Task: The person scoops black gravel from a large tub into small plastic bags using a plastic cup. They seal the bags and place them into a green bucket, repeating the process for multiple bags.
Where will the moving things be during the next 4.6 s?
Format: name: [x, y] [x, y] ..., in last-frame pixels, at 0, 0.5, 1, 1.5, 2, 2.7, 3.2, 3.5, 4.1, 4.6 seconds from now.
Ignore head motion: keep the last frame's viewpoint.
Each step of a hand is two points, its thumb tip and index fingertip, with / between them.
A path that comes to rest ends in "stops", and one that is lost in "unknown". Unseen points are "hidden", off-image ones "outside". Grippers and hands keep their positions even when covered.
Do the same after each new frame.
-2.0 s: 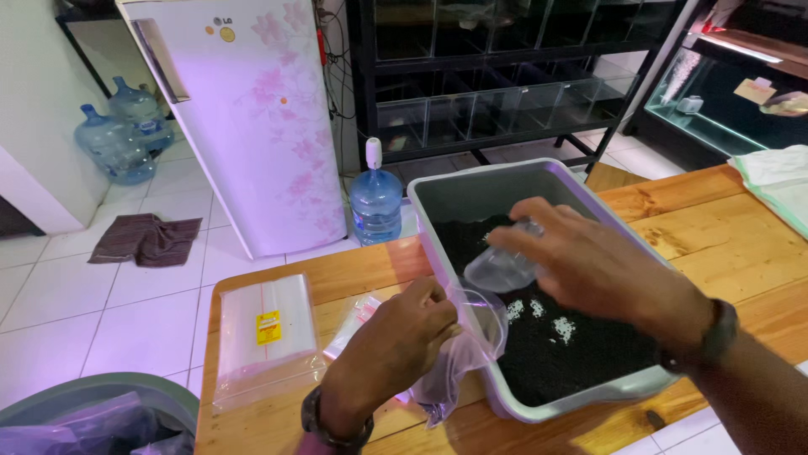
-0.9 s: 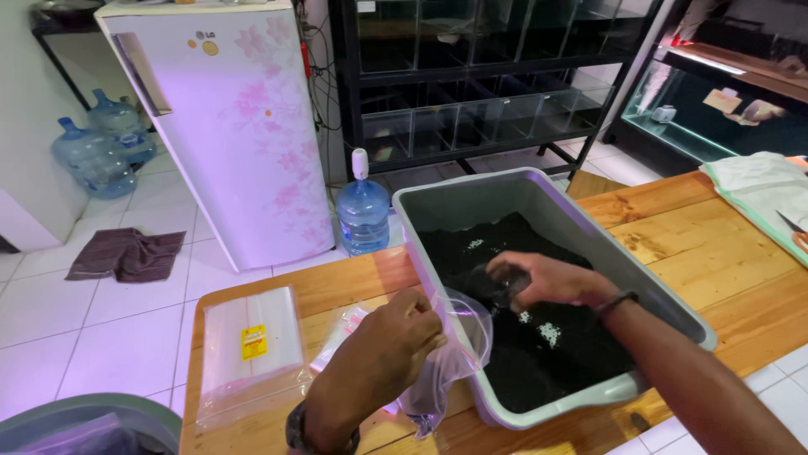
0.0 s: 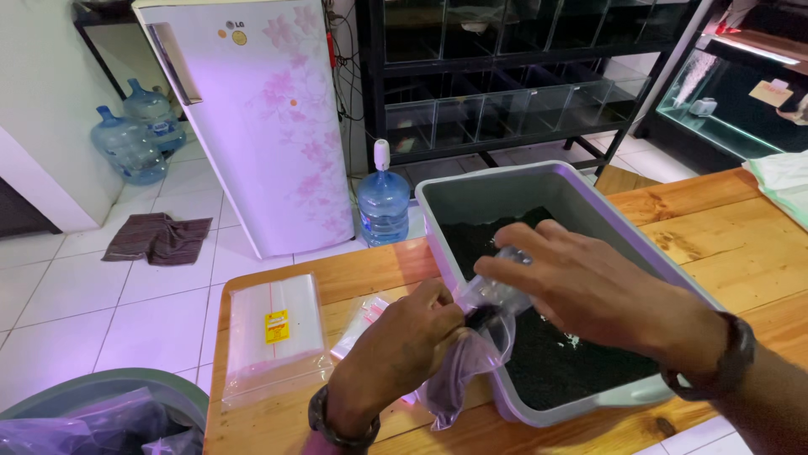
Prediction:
clear plastic scoop cup: [497, 288] [565, 285] [538, 320] [532, 265] [500, 290] [553, 334] [541, 310] [541, 270] [502, 292] [546, 257]
left hand: [464, 334]/[459, 327] [462, 334]/[457, 332] [463, 336]/[456, 335] [466, 337]/[455, 332] [463, 337]/[469, 324] [458, 335]/[452, 339] [461, 338]/[453, 342] [460, 338]/[450, 342] [461, 337]/[458, 333] [462, 337]/[452, 343]
right hand: [544, 296]/[483, 271] [583, 275]/[560, 272] [567, 344]/[528, 321] [559, 296]/[518, 245] [545, 295]/[480, 273] [590, 329]/[540, 325] [559, 340]/[523, 305] [559, 309]/[521, 260] [548, 291]/[480, 283] [579, 267]/[555, 246]

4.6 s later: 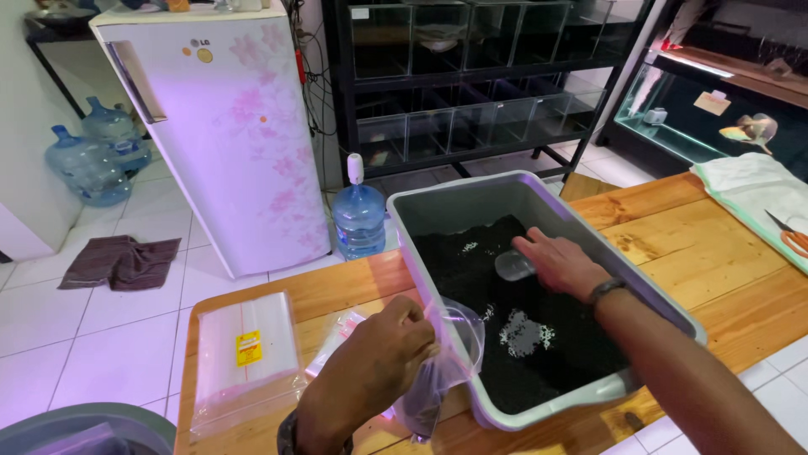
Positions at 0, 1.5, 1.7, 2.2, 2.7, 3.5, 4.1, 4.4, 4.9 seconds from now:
clear plastic scoop cup: [515, 264] [471, 301] [461, 308] [512, 266] [492, 291] [490, 256] [461, 310] [494, 272] [511, 304]
left hand: [434, 347]/[425, 353] [436, 350]/[430, 349] [435, 352]/[437, 338] [432, 349]/[425, 352] [430, 350]/[424, 354] [432, 353]/[427, 354] [433, 352]/[427, 350] [432, 353]/[425, 354] [433, 359]/[427, 357]
right hand: [547, 272]/[524, 253] [511, 315]/[452, 289] [509, 307]/[448, 293] [538, 280]/[513, 248] [510, 294]/[484, 292] [504, 292]/[477, 251] [505, 304]/[445, 303] [536, 283]/[488, 242] [531, 300]/[510, 291]

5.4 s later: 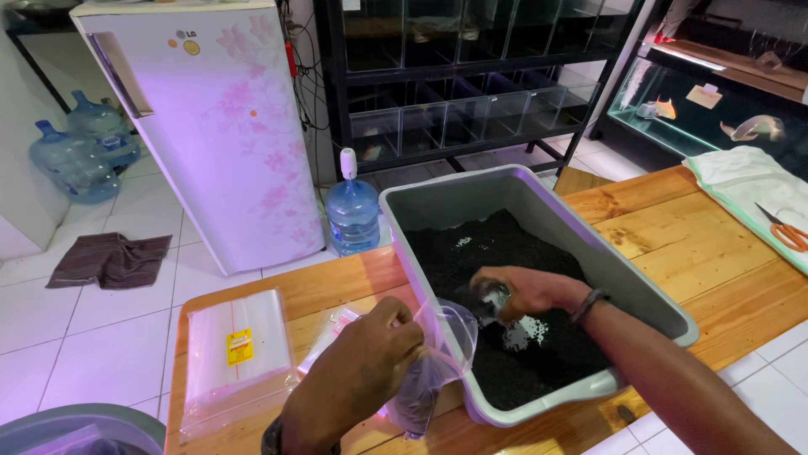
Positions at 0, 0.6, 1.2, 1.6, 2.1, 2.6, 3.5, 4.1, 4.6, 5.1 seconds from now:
clear plastic scoop cup: [490, 296] [490, 252] [463, 295] [517, 290] [526, 321] stops
clear zip bag with black gravel: [429, 370] [428, 368] [426, 371] [427, 372] [424, 373] [422, 377] [417, 366] [315, 420] [308, 422] [305, 400]
left hand: [418, 349]/[415, 353] [417, 349]/[416, 346] [420, 348]/[420, 337] [422, 346]/[411, 350] [426, 329]/[434, 312] [432, 305]/[442, 296] [401, 320]/[404, 324] [286, 371]/[294, 367] [270, 369]/[278, 364] [258, 354]/[269, 352]
right hand: [505, 321]/[471, 294] [506, 290]/[473, 239] [516, 289]/[444, 282] [543, 320]/[515, 260] [460, 386]/[463, 350] [442, 377]/[454, 354] [470, 348]/[469, 348] [356, 370]/[359, 367] [346, 356]/[344, 367] [328, 439]/[338, 376]

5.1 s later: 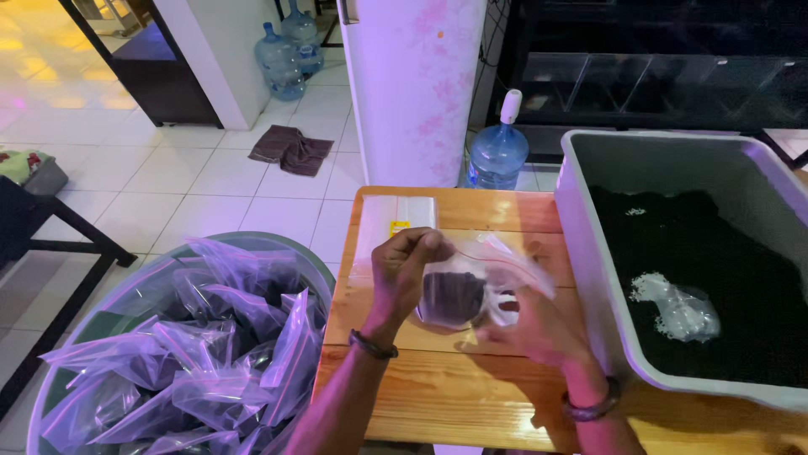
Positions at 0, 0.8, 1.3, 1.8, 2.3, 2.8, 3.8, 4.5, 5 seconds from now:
clear zip bag with black gravel: [463, 284] [492, 269] [489, 276] [472, 281] [471, 286] [473, 290] [470, 293] [468, 301] [467, 303]
left hand: [437, 234]/[444, 236] [454, 208]/[464, 210] [465, 224]/[472, 224] [460, 348]/[453, 274] [463, 342]/[454, 288] [473, 335]/[462, 289] [454, 275]/[459, 266] [457, 265]/[462, 257] [452, 266]/[460, 258]
right hand: [467, 325]/[484, 282] [494, 308]/[505, 305] [454, 331]/[470, 275] [462, 326]/[472, 283] [456, 342]/[469, 280] [469, 336]/[475, 290] [500, 280]/[490, 273] [522, 261]/[519, 256] [499, 271]/[496, 254]

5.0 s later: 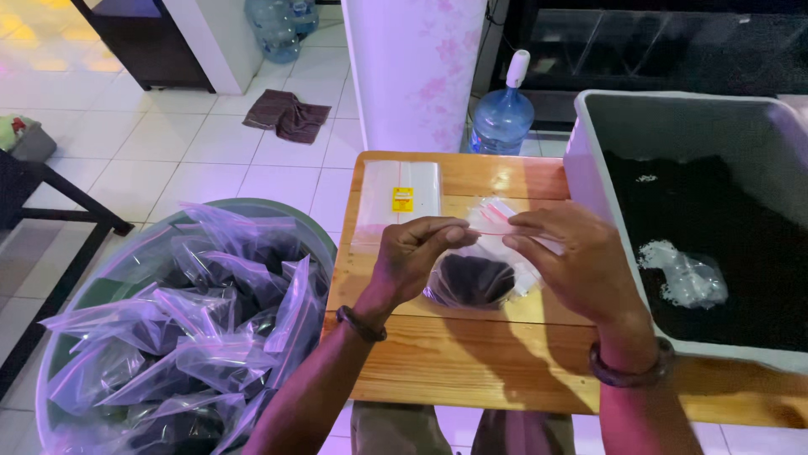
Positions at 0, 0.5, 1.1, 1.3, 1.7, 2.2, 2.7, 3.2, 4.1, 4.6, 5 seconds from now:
clear zip bag with black gravel: [476, 269] [479, 278] [475, 274] [476, 273] [476, 275] [481, 270] [480, 268] [429, 259] [183, 243] [181, 259] [183, 259]
left hand: [461, 231]/[468, 223] [485, 251]/[488, 240] [464, 243]/[472, 235] [436, 229]/[438, 221] [485, 245]/[482, 222] [477, 233]/[475, 222] [457, 251]/[462, 252] [403, 249]/[408, 258] [150, 227]/[156, 233] [159, 239]/[164, 252] [151, 235]/[159, 251]
right hand: [510, 236]/[507, 219] [497, 249]/[491, 242] [509, 246]/[502, 242] [508, 242]/[502, 237] [502, 237]/[495, 231] [560, 243]/[564, 229] [528, 254]/[521, 258] [486, 222]/[480, 227] [221, 200]/[217, 205] [190, 249]/[196, 261] [194, 246]/[204, 256]

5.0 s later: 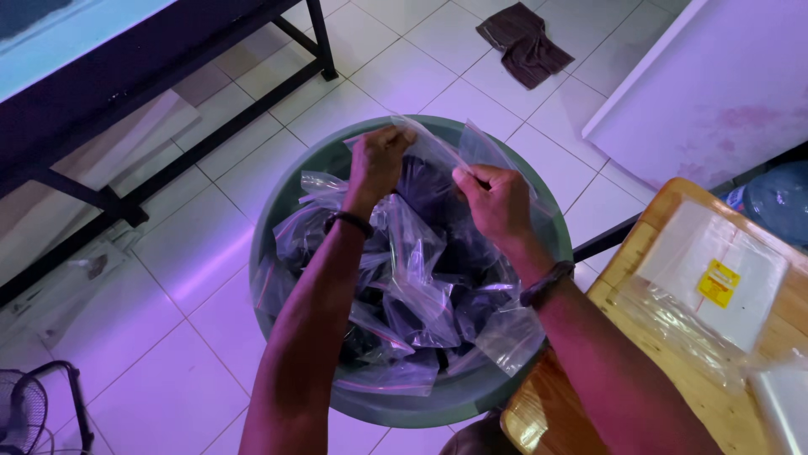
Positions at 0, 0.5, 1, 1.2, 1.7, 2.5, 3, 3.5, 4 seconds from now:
clear zip bag with black gravel: [429, 177] [433, 176] [435, 168] [435, 167] [458, 173] [441, 178] stops
loose stack of empty red-striped zip bags: [785, 412] [785, 412] [785, 412] [785, 412] [785, 412] [785, 412] [785, 412] [799, 408] outside
left hand: [416, 133]/[409, 152] [422, 139]/[422, 151] [422, 143]/[412, 152] [423, 142]/[413, 144] [444, 156]/[425, 136] [768, 321]/[755, 296] outside [775, 434]/[793, 375] [780, 433]/[802, 382]
right hand: [455, 175]/[453, 189] [465, 180]/[455, 188] [458, 172]/[460, 186] [456, 174]/[463, 191] [488, 183]/[490, 184] [745, 300]/[736, 291] outside [804, 454]/outside outside

